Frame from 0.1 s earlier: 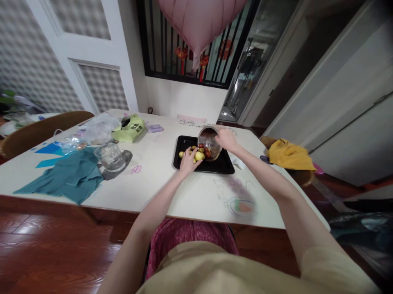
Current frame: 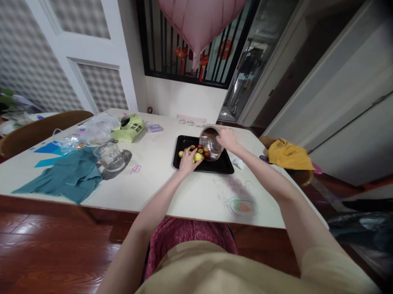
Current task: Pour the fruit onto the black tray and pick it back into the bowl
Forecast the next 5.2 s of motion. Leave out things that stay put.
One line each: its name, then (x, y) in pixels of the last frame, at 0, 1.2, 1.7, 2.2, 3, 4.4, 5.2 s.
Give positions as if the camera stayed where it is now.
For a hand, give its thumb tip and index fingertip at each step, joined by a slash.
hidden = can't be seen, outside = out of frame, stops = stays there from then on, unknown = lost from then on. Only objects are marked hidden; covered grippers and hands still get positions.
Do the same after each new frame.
red jujube: hidden (213, 166) (216, 164) (215, 171) (210, 188) stops
left hand: (201, 161)/(197, 150) (191, 166)/(196, 165) (193, 169)/(198, 174) (194, 170)/(199, 175) (196, 172)/(200, 177) (184, 158)/(186, 157) (177, 176)/(177, 173)

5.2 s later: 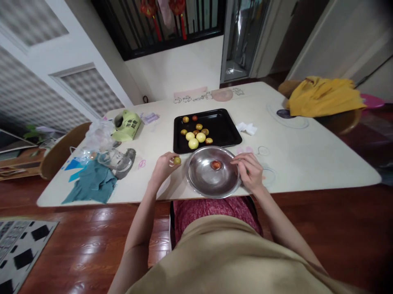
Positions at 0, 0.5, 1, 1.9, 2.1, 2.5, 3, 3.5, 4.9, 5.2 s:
yellow jujube: (177, 161) (207, 163) stops
red jujube: (195, 118) (195, 118) (195, 118) (197, 118) (198, 120) (213, 165) (219, 176) stops
yellow-brown jujube: (185, 119) (185, 119) (185, 119) (185, 119) (185, 119) (185, 119) (185, 119) (185, 119) (198, 136) (203, 167)
left hand: (181, 162)/(180, 158) (207, 167)/(210, 161) (206, 162)/(207, 157) (195, 159)/(197, 163) (196, 159)/(198, 164) (196, 160)/(198, 164) (195, 160)/(197, 165) (180, 134)/(186, 129) (202, 141)/(203, 134) (205, 172)/(207, 165)
right hand: (239, 162)/(230, 166) (239, 162)/(230, 167) (234, 149)/(229, 152) (197, 124)/(195, 120) (198, 125)/(195, 121) (212, 169)/(207, 164) (221, 178)/(215, 178) (225, 172)/(221, 172) (233, 169)/(224, 174) (234, 169)/(225, 174)

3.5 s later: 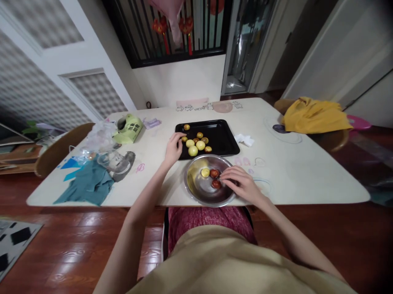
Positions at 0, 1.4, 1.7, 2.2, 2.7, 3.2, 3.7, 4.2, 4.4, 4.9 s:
yellow-brown jujube: (186, 127) (199, 144) (202, 174) (200, 178) stops
yellow-brown jujube: (208, 149) (208, 149) (208, 149) (208, 149) (208, 149) (208, 149) (212, 146) (213, 172) (211, 177) (209, 179)
left hand: (180, 140)/(187, 136) (202, 149)/(203, 142) (203, 179)/(206, 173) (200, 183)/(203, 176) (202, 176)/(202, 176) (198, 178)/(203, 183) stops
right hand: (222, 181)/(219, 181) (231, 178)/(222, 182) (231, 178)/(222, 183) (232, 178)/(223, 183) (232, 178)/(223, 183) (217, 151)/(215, 150) (209, 150)/(210, 148) (211, 177)/(208, 171) (210, 182)/(206, 177) (209, 180)/(208, 177)

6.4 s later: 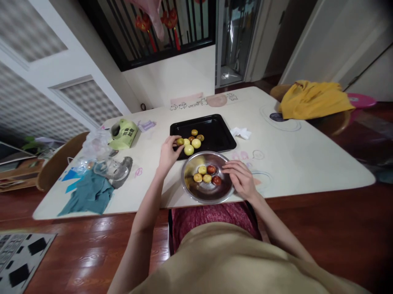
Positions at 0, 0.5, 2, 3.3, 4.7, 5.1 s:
green-brown jujube: (179, 141) (203, 182) (204, 187) stops
mottled brown jujube: (200, 137) (200, 137) (200, 137) (201, 137) (219, 173) (219, 174)
left hand: (183, 146)/(182, 139) (205, 187)/(209, 179) (197, 174)/(201, 179) stops
right hand: (229, 173)/(220, 174) (230, 173)/(221, 175) (230, 173)/(221, 176) (203, 142)/(198, 137) (224, 175)/(215, 173) (222, 176)/(215, 174)

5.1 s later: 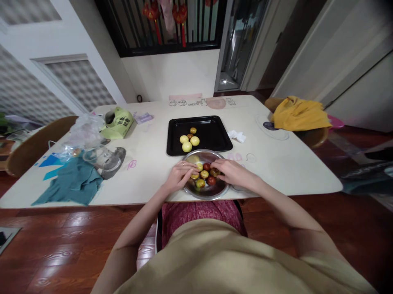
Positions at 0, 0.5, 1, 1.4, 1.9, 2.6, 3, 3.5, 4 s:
yellow-brown jujube: (193, 131) (193, 131) (193, 131) (192, 130) (196, 127) (219, 182) (226, 171) (221, 172) (212, 179)
left hand: (193, 170)/(200, 176) (192, 169)/(201, 172) (184, 132)/(190, 130) (192, 131)/(197, 130) (199, 131)/(201, 126) (216, 186)/(225, 175) (189, 170)/(196, 169) (192, 173)/(200, 172) (192, 173)/(201, 172)
right hand: (217, 175)/(210, 172) (218, 177)/(213, 175) (221, 179)/(211, 177) (222, 179)/(212, 177) (222, 179)/(213, 177) (214, 183)/(219, 175) (223, 175)/(226, 168) (220, 176)/(218, 168) (210, 183)/(207, 176)

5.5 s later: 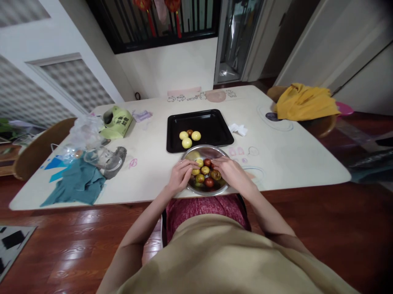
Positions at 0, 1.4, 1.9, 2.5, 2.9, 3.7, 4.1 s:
dark red jujube: (190, 132) (189, 128) (190, 167) (190, 174) (190, 174) (191, 173) hidden
left hand: (192, 169)/(201, 171) (192, 134)/(193, 127) (192, 170)/(197, 164) (193, 179)/(198, 171) (193, 178)/(197, 171) (192, 174)/(194, 172) (202, 170)/(204, 156)
right hand: (214, 165)/(207, 164) (228, 167)/(217, 170) stops

